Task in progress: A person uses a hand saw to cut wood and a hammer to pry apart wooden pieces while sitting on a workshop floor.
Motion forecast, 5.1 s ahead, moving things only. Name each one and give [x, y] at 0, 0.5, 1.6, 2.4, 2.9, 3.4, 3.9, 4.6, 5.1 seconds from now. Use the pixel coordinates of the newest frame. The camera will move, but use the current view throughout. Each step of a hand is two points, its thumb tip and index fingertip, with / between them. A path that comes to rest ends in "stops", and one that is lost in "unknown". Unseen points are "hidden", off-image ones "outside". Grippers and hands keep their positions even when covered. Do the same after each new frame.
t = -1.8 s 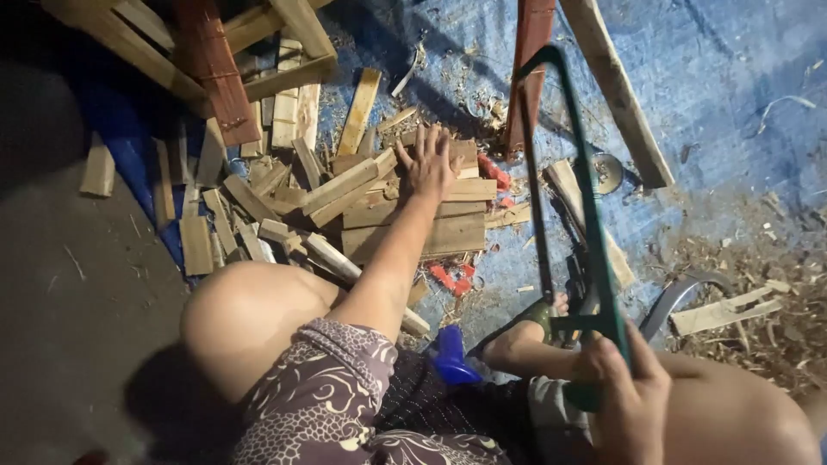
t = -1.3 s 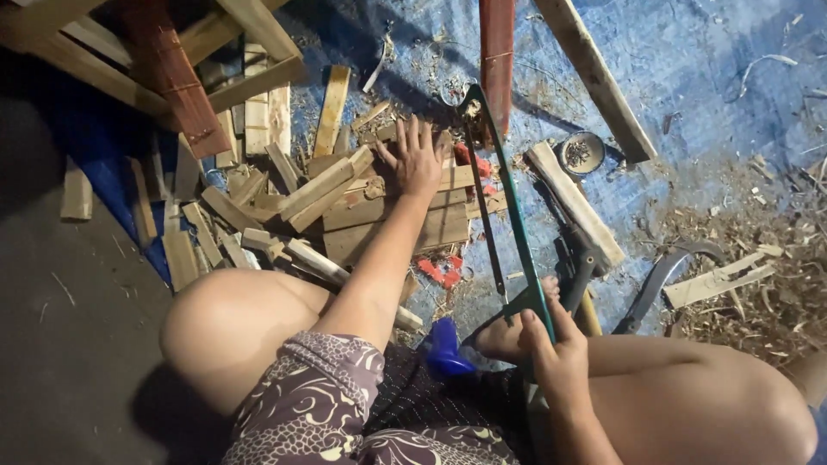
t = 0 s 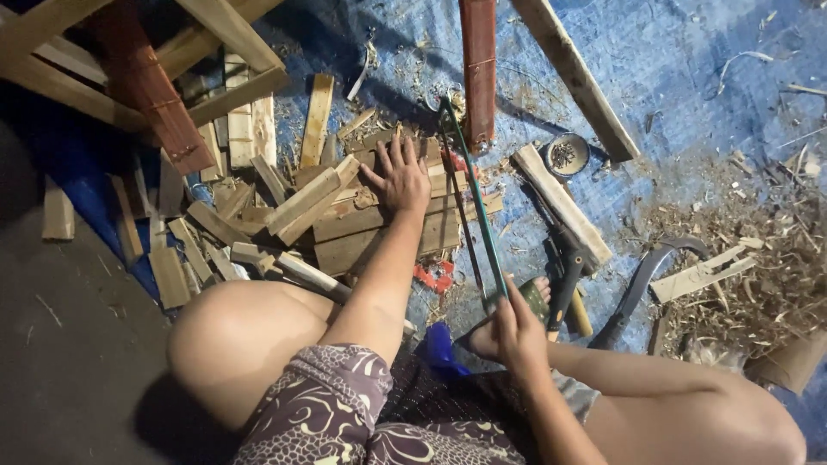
green-framed hacksaw: [473, 209] [456, 149] [456, 147] [487, 242] [486, 241] [486, 238] [485, 247] [484, 239] [486, 235]
right hand: [496, 304]/[497, 275] [486, 227]/[487, 213] [479, 232]/[484, 210] [529, 363]/[536, 314] [528, 355]/[535, 310] [531, 352]/[537, 308] [516, 356]/[520, 309] [522, 346]/[524, 303] [521, 350]/[527, 314]

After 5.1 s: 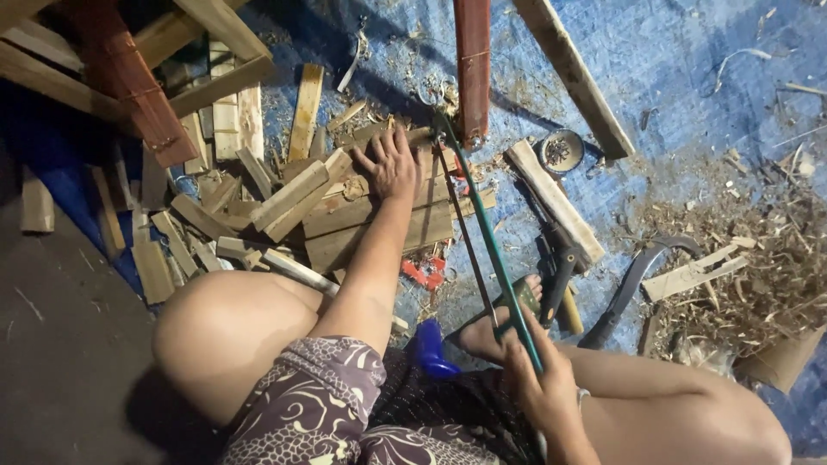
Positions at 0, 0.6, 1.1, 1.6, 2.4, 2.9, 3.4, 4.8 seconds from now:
green-framed hacksaw: [479, 230] [469, 220] [455, 169] [456, 163] [463, 182] [454, 123] [441, 116] [473, 212]
right hand: [512, 347]/[518, 311] [509, 342]/[502, 312] [487, 276]/[481, 256] [484, 260]/[482, 248] [499, 289]/[493, 268] [477, 225]/[465, 211] [469, 217]/[464, 203] [517, 327]/[508, 304]

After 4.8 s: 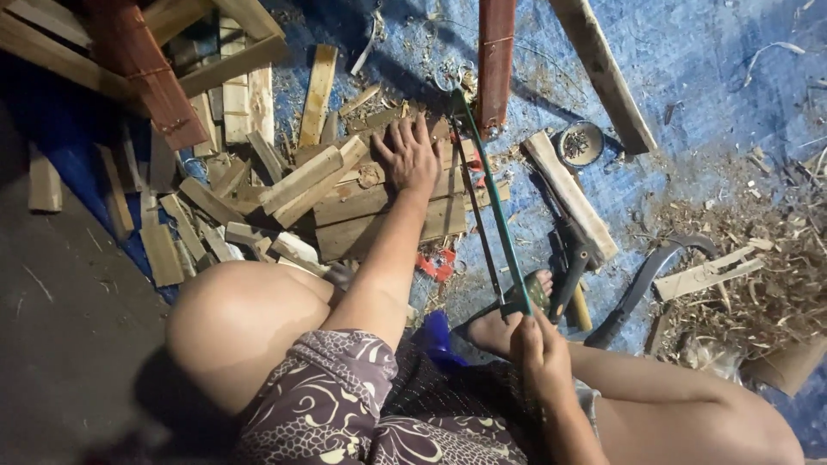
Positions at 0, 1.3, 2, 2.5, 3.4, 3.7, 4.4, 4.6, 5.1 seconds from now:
green-framed hacksaw: [488, 204] [462, 111] [472, 150] [486, 189] [483, 183] [462, 115] [480, 175] [463, 116] [489, 196]
right hand: [529, 323]/[520, 299] [488, 201]/[480, 195] [516, 238]/[506, 268] [537, 293]/[524, 311] [523, 300]/[498, 309] [489, 219]/[476, 227] [511, 283]/[501, 270] [492, 224]/[485, 211] [531, 316]/[510, 306]

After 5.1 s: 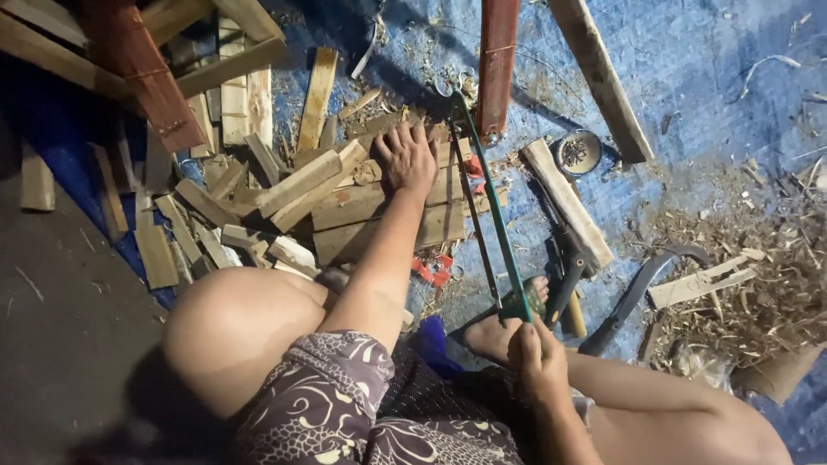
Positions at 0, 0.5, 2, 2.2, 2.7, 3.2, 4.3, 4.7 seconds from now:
green-framed hacksaw: [488, 207] [460, 100] [469, 145] [460, 84] [477, 204] stops
short brown wooden slat: [419, 138] [418, 137] [418, 134] [420, 133] [418, 132] [415, 131] [406, 125] [412, 129]
left hand: [433, 140]/[417, 125] [434, 140]/[418, 131] [434, 137]/[417, 125] [440, 138]/[419, 124] [440, 133]/[419, 123] [418, 149]/[426, 138] [422, 109]/[409, 134] [421, 152]/[412, 139]
right hand: [529, 328]/[507, 317] [478, 203]/[475, 192] [491, 255]/[489, 237] [481, 182]/[472, 181] [503, 323]/[502, 303] [504, 307]/[502, 292] [522, 324]/[514, 302] [523, 323]/[516, 300]

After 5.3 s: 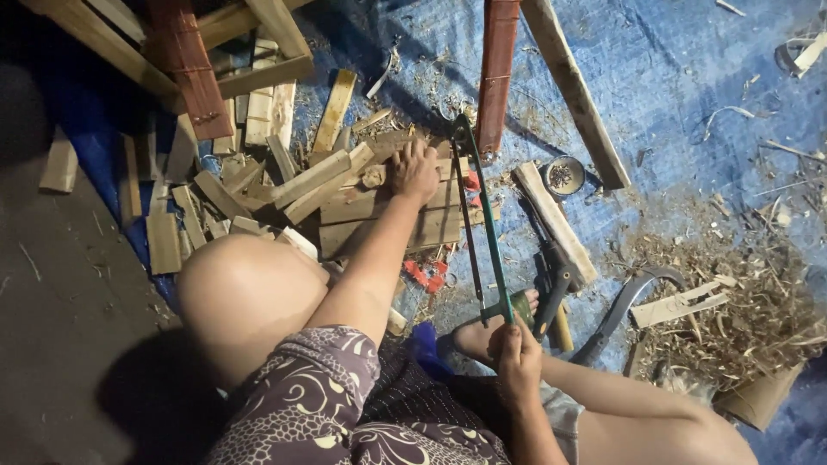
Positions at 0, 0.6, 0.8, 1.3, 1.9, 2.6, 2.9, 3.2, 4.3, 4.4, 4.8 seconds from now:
green-framed hacksaw: [479, 220] [485, 226] [484, 209] [477, 209] [460, 117] [471, 109] [475, 190] [470, 155] [467, 111] [472, 126] [480, 210]
left hand: [428, 162]/[430, 159] [438, 156]/[419, 132] [436, 158]/[420, 133] [431, 157]/[416, 134] [430, 156]/[418, 136] [441, 155]/[426, 132] [440, 154]/[423, 133] [439, 156]/[425, 133] stops
right hand: [514, 327]/[501, 311] [521, 334]/[510, 324] [521, 308]/[514, 296] [499, 319]/[497, 301] [466, 203]/[469, 197] [477, 216]/[471, 207] [495, 305]/[490, 287] [482, 252]/[476, 247] [482, 209]/[471, 203] [481, 223]/[465, 227] [501, 322]/[493, 301]

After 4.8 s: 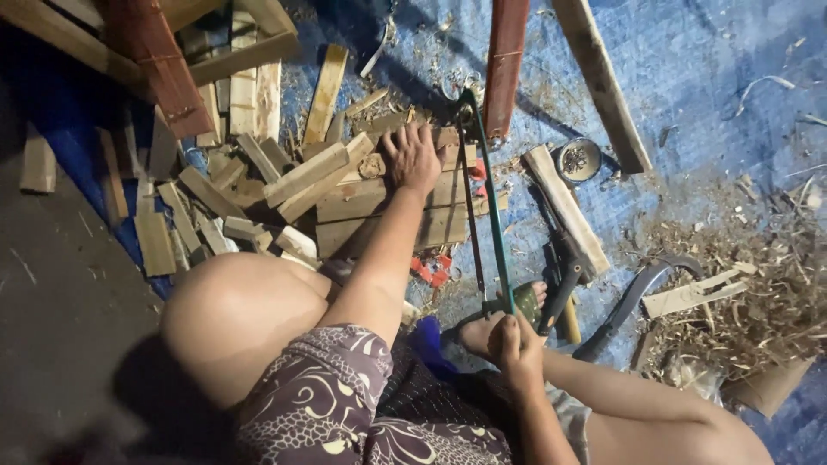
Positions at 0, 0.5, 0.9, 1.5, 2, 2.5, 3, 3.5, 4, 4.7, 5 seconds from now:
green-framed hacksaw: [483, 204] [470, 112] [483, 196] [464, 124] [481, 198] [466, 125] [488, 110] [486, 173] [481, 180] [476, 164] [469, 134]
right hand: [510, 320]/[500, 297] [489, 211]/[479, 201] [524, 302]/[507, 312] [495, 206]/[481, 233] [514, 307]/[507, 288] [482, 227]/[473, 218] [503, 237]/[499, 220] [513, 289]/[500, 275] [507, 294]/[498, 280] [496, 276]/[492, 255] [485, 242]/[481, 224]

